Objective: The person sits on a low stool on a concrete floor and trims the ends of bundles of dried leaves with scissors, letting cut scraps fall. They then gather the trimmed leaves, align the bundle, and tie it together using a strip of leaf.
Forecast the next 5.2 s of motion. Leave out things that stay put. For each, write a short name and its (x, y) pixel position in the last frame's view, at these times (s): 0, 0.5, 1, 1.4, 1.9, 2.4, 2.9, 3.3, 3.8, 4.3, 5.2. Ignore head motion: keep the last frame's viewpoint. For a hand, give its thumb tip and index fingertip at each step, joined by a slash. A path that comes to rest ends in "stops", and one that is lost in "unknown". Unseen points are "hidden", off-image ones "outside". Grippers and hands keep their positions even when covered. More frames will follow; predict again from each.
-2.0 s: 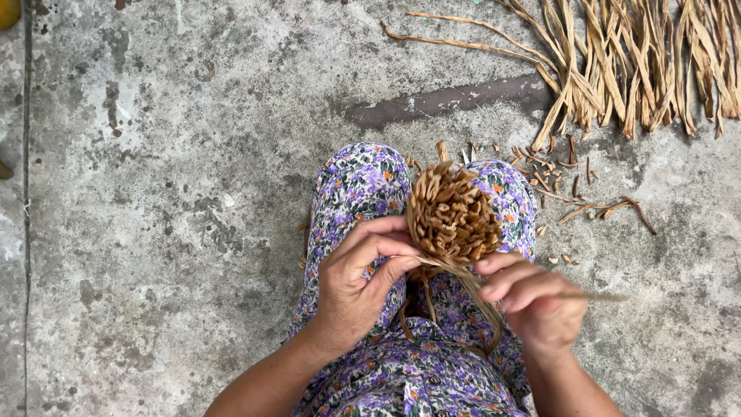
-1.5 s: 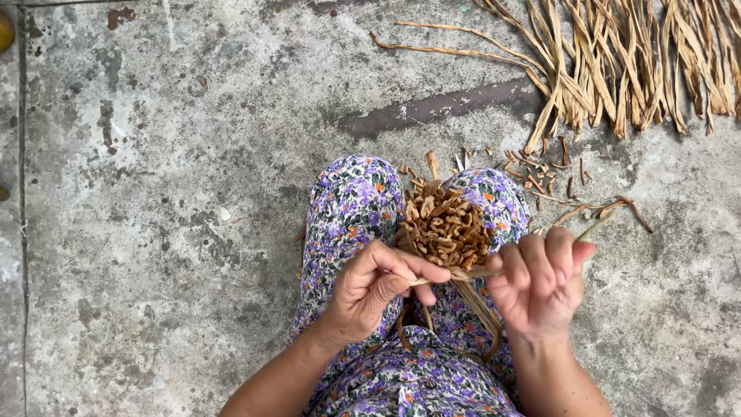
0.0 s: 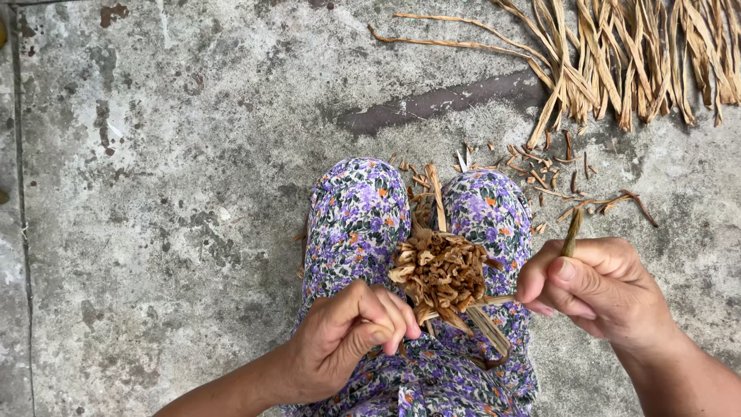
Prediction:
bundle of dried leaves: (441, 273) (438, 278) (438, 251) (431, 255) (439, 291) (434, 297) (438, 293) (439, 296) (440, 299) (441, 304) (442, 295)
leaf tying strip: (484, 301) (481, 298) (390, 240) (433, 181) (431, 224) (412, 235) (422, 233) (399, 233) (414, 241) (422, 246) (435, 253)
left hand: (378, 331)/(377, 334) (358, 334)/(357, 339) (366, 209)/(373, 220) (390, 204)/(394, 212) (420, 239)/(418, 235) (405, 244)/(402, 229) (413, 261)/(420, 258) (419, 253)/(424, 243) (420, 242)/(429, 256) (419, 250)/(421, 248) (423, 264)/(419, 260)
right hand: (567, 267)/(528, 287) (559, 251)/(526, 278) (512, 169)/(484, 189) (431, 189)/(418, 211) (440, 237)/(432, 250) (417, 252)/(421, 265) (425, 231)/(403, 223) (399, 254)/(374, 246) (435, 246)/(425, 233) (433, 257)/(441, 245) (437, 248)/(429, 248)

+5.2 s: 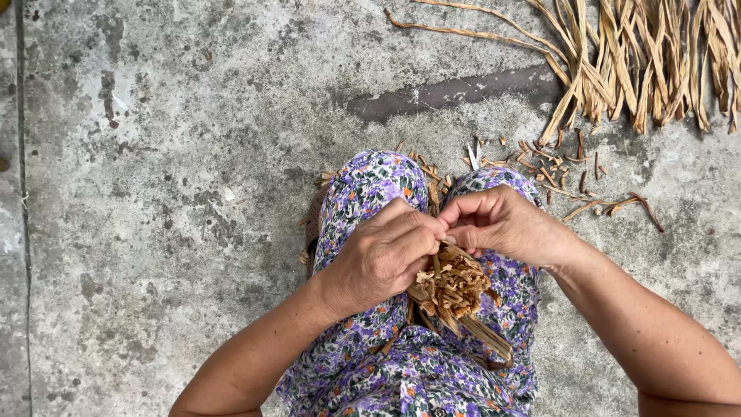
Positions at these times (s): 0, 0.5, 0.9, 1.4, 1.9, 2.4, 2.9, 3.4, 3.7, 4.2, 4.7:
bundle of dried leaves: (450, 286) (453, 294) (453, 307) (458, 302) (463, 302) (453, 214) (475, 122) (432, 48) (431, 71) (387, 38) outside
leaf tying strip: (446, 243) (445, 254) (445, 277) (455, 268) (455, 266) (456, 167) (457, 38) outside outside outside outside
left hand: (434, 253)/(430, 248) (439, 262)/(427, 259) (429, 287)/(414, 285) (439, 271)/(433, 268) (433, 288)/(430, 271) (470, 262)/(442, 172) (461, 200)/(428, 65) outside (417, 16)/outside outside outside
right hand: (446, 238)/(438, 239) (458, 248)/(451, 244) (468, 276)/(458, 268) (479, 270)/(461, 253) (482, 266)/(469, 256) (506, 206)/(479, 152) (481, 87)/outside (422, 114)/(449, 22) (462, 79)/(440, 48) (420, 101)/(436, 14) (514, 54)/(507, 50)

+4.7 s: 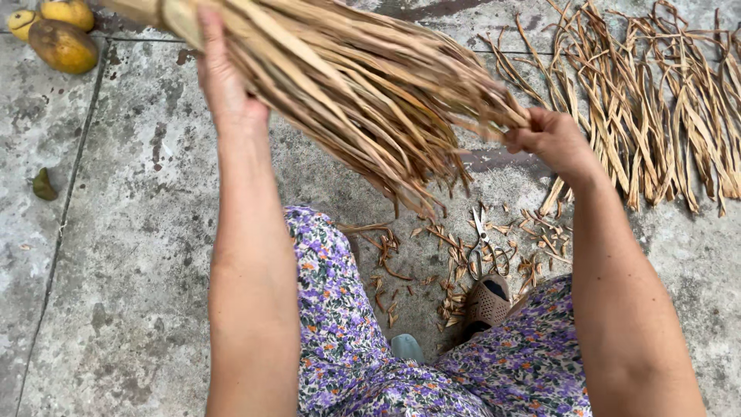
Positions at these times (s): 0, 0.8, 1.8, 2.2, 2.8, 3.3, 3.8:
bundle of dried leaves: (336, 81) (237, 82) (142, 46) (244, 146) stops
leaf tying strip: (276, 19) (9, 37) (276, 108) (327, 122) stops
left hand: (210, 17)/(223, 13) (82, 54)/(119, 5) (127, 23)/outside (286, 165)/(273, 128) (353, 310)/(365, 262) (437, 362)/(450, 314) (506, 292)/(514, 264)
right hand: (515, 136)/(509, 132) (538, 128)/(537, 112) (540, 164)/(531, 142) (533, 187)/(529, 165) (480, 246)/(494, 236) (478, 264)/(497, 253) (477, 244)/(491, 233)

